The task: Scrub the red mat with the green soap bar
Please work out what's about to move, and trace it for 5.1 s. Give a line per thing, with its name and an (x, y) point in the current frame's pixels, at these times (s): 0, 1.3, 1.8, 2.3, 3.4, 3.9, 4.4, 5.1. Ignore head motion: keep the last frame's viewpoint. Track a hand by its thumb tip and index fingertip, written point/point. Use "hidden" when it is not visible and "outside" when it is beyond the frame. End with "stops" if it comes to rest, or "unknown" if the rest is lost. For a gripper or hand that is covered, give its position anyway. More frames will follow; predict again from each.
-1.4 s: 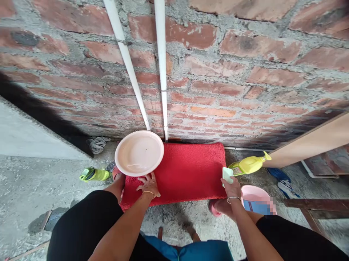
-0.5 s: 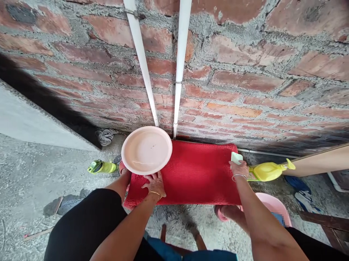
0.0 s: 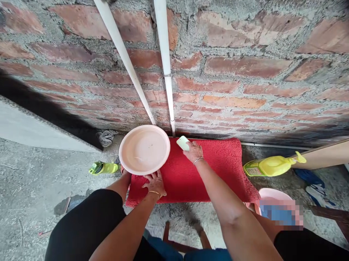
pale green soap bar: (183, 143) (242, 169) (194, 171) (225, 178) (241, 194) (196, 193) (212, 187) (200, 188)
right hand: (185, 152)/(187, 144) (234, 173)/(241, 170) (197, 181)/(198, 171) (222, 187)/(228, 180) (234, 197)/(241, 192) (201, 205)/(201, 192) (209, 198)/(216, 187) unknown

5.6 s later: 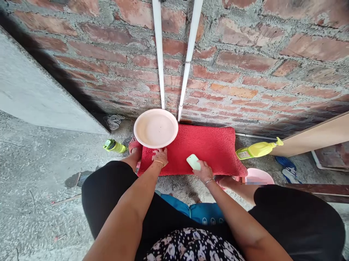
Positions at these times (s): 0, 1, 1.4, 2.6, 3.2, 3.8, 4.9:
pale green soap bar: (194, 162) (172, 156) (197, 152) (190, 161) (189, 164) (213, 165) (226, 164)
right hand: (194, 170)/(196, 162) (175, 164)/(176, 156) (196, 159)/(200, 153) (191, 172)/(193, 162) (191, 173)/(192, 164) (210, 173)/(217, 162) (223, 170)/(231, 165)

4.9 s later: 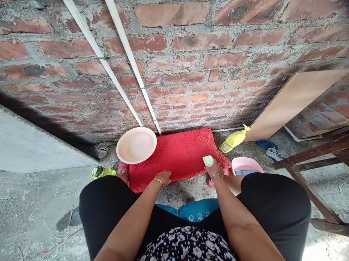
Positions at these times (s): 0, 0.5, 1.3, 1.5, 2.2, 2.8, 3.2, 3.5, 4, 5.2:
pale green soap bar: (208, 161) (202, 161) (163, 158) (159, 156) (173, 144) (191, 141) (162, 139) (183, 134) (169, 136) (166, 144)
left hand: (169, 181)/(170, 176) (168, 182)/(169, 177) (159, 179)/(149, 168) stops
right hand: (206, 167)/(212, 160) (201, 166)/(206, 158) (164, 164)/(165, 154) (162, 162)/(161, 152) (172, 150)/(177, 142) (187, 145)/(195, 139) (161, 144)/(165, 137) (182, 139)/(186, 132) (168, 141)/(171, 135) (165, 149)/(167, 143)

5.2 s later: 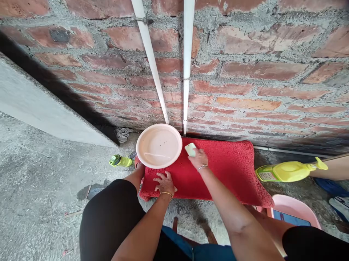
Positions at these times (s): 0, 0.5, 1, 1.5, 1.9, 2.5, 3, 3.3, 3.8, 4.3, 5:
pale green soap bar: (191, 150) (229, 152) (213, 162) (202, 168) (193, 174) (208, 164) (219, 177) (196, 183) (228, 185) (223, 202) (181, 192)
left hand: (174, 190)/(166, 172) (173, 188)/(165, 172) (174, 186)/(165, 172) (177, 189)/(177, 180) (175, 195)/(171, 175) (175, 191)/(171, 176) (175, 188)/(172, 177) (180, 189)/(178, 181) (182, 190)/(182, 183) (183, 191)/(183, 184) (174, 184)/(174, 179)
right hand: (189, 157)/(193, 149) (226, 159)/(231, 153) (211, 170)/(216, 163) unknown

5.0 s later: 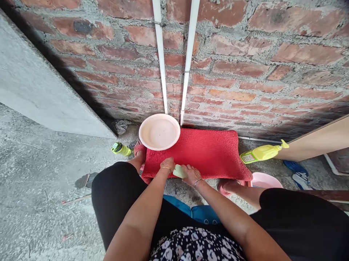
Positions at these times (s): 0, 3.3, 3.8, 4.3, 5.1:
pale green soap bar: (179, 171) (204, 157) (196, 156) (201, 156) (227, 154)
left hand: (173, 164)/(173, 161) (179, 171)/(180, 172) unknown
right hand: (184, 180)/(182, 167) (203, 166)/(205, 158) (195, 165)/(196, 158) (200, 165)/(201, 158) (224, 160)/(227, 155)

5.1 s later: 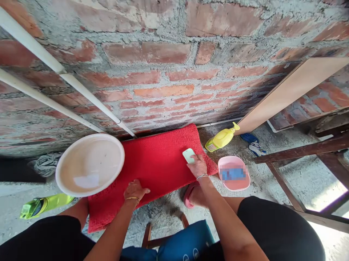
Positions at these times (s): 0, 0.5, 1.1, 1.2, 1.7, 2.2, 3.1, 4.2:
pale green soap bar: (189, 156) (161, 163) (168, 152) (151, 154) (184, 143) (176, 140) (136, 149) (138, 163)
right hand: (188, 164)/(190, 157) (164, 171)/(164, 162) (167, 160)/(170, 153) (151, 163)/(153, 155) (181, 150)/(185, 144) (176, 147)/(178, 140) (139, 157)/(139, 150) (143, 170)/(142, 163)

